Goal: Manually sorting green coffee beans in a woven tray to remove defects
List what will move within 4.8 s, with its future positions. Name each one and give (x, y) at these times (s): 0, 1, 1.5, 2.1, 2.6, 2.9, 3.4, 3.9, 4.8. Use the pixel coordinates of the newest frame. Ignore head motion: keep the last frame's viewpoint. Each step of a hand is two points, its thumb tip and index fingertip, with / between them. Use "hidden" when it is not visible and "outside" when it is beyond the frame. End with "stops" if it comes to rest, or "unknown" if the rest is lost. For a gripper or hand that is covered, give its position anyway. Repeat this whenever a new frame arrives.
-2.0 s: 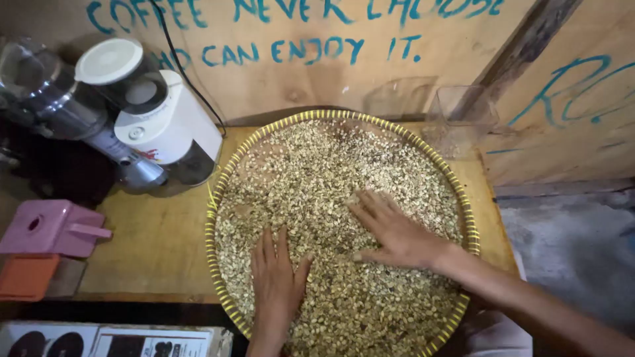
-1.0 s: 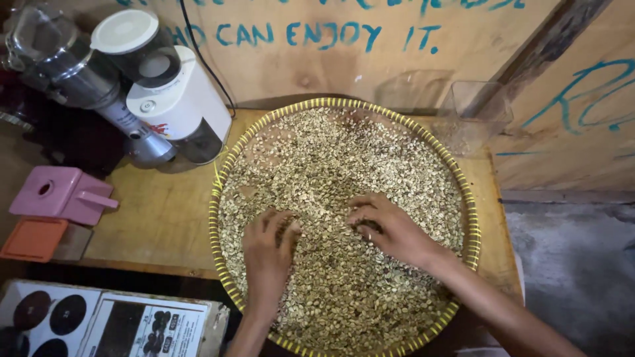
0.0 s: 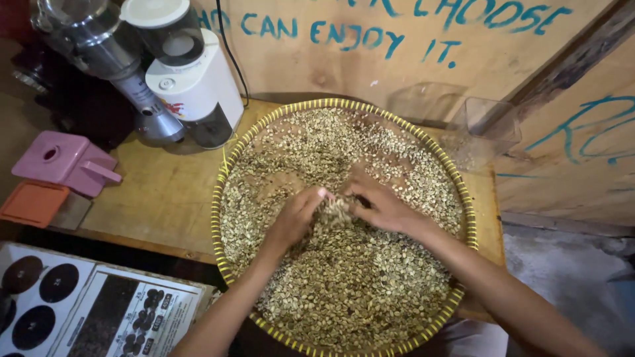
pile of green coffee beans: (337, 220) (337, 226) (339, 205) (341, 220) (341, 222) (342, 221) (343, 208) (340, 222) (350, 221)
left hand: (324, 193)/(335, 200) (286, 267)/(295, 198) (329, 208)/(321, 165) (339, 298)/(334, 230) (330, 336)/(319, 236) (301, 267)/(318, 196) (328, 218)/(333, 174) (303, 210)/(311, 195) (377, 243)/(351, 192)
right hand: (344, 210)/(343, 201) (388, 265)/(370, 189) (366, 208)/(352, 161) (363, 284)/(349, 228) (374, 330)/(370, 229) (380, 260)/(362, 188) (357, 216)/(338, 163) (368, 251)/(333, 219) (378, 241)/(358, 212)

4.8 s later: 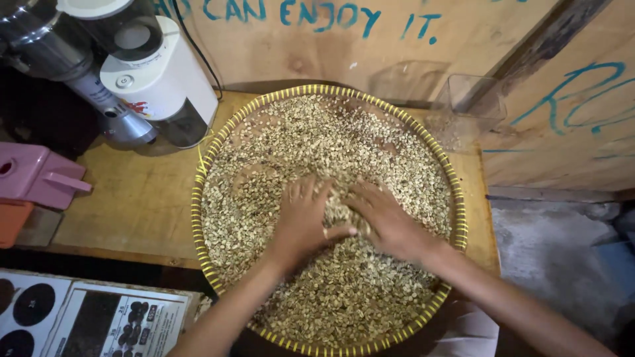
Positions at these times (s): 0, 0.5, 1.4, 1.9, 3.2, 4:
left hand: (362, 233)/(333, 181) (345, 187)/(322, 155) (339, 254)/(304, 197) (354, 254)/(334, 192) (260, 189)/(243, 186) (304, 197)/(311, 186)
right hand: (363, 230)/(341, 201) (349, 219)/(345, 159) (362, 238)/(340, 219) (346, 263)/(340, 207) (355, 221)/(353, 204) (360, 221)/(357, 205)

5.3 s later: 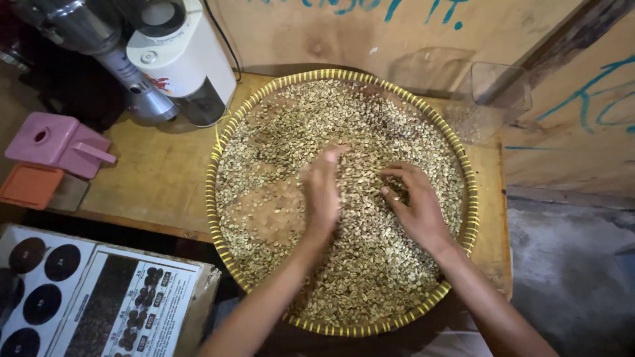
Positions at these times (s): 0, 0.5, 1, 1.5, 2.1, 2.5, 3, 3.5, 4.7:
pile of green coffee beans: (347, 203) (337, 201) (330, 203) (339, 201) (331, 201) (333, 196) (337, 202) (337, 193) (340, 197)
left hand: (333, 153)/(349, 151) (299, 121)/(304, 116) (308, 164)/(332, 178) (355, 216)/(328, 179) (293, 155)/(279, 139) (315, 169)/(298, 146) (343, 302)/(323, 212) (299, 211)/(302, 154) (369, 219)/(347, 181)
right hand: (379, 189)/(379, 170) (355, 168)/(370, 145) (330, 163)/(338, 171) (332, 256)/(332, 207) (328, 180)/(310, 131) (316, 262)/(316, 211) (373, 307)/(363, 216) (369, 204)/(345, 149) (353, 235)/(354, 191)

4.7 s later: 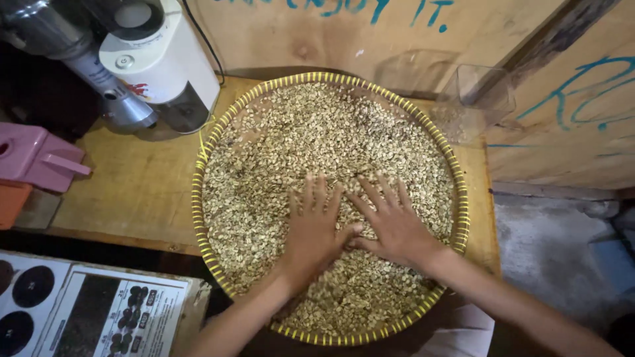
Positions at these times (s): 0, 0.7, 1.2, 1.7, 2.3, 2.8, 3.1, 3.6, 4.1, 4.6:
left hand: (364, 226)/(340, 187) (280, 168)/(267, 151) (308, 207)/(292, 174) (303, 211)/(306, 204) (301, 217)/(304, 209) (299, 216)/(306, 210) (309, 218)/(316, 206) (311, 219)/(314, 213) (305, 219)/(302, 217) (305, 218)/(305, 215)
right hand: (349, 242)/(347, 197) (285, 228)/(286, 181) (333, 188)/(326, 173) (340, 211)/(339, 207) (319, 216)/(320, 211) (349, 179)/(342, 173) (366, 173)/(356, 167) (336, 195)/(330, 197) (319, 215)/(320, 211) (316, 215)/(324, 214)

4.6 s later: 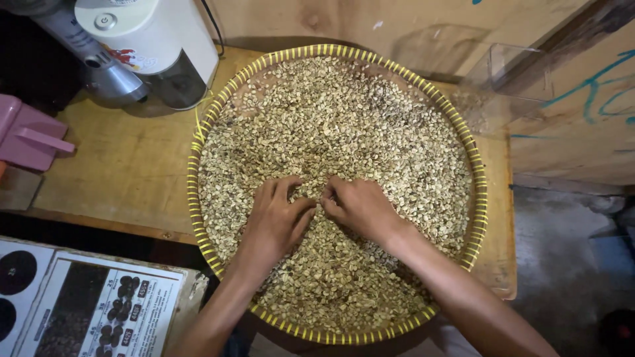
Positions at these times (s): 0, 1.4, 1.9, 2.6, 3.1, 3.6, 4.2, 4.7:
left hand: (312, 212)/(312, 208) (323, 222)/(320, 214) (311, 207)/(306, 200) (313, 209)/(310, 204) (321, 226)/(318, 220) (319, 223)/(321, 218) stops
right hand: (324, 209)/(332, 208) (356, 165)/(341, 164) (336, 236)/(329, 214) (345, 229)/(335, 214) (345, 222)/(332, 214) (344, 225)/(332, 216) (344, 235)/(336, 224) (344, 215)/(339, 200)

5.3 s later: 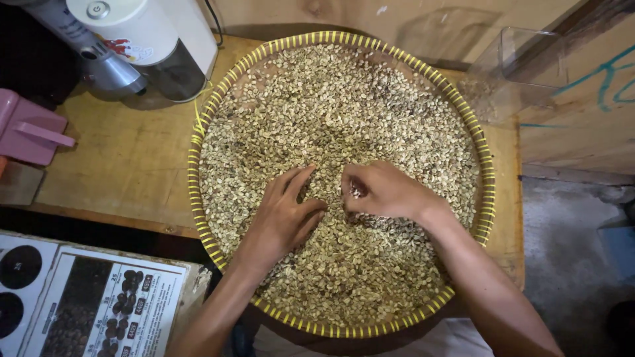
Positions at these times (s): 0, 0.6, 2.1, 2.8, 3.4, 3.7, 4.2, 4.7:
left hand: (321, 214)/(323, 209) (320, 212)/(322, 205) (291, 192)/(292, 190) (282, 195)/(286, 189) (290, 202)/(295, 199) stops
right hand: (343, 204)/(342, 190) (362, 150)/(338, 157) (307, 242)/(297, 197) (323, 197)/(316, 196) (318, 212)/(312, 203) (317, 208)/(314, 202) (319, 209)/(317, 202) (323, 184)/(316, 191)

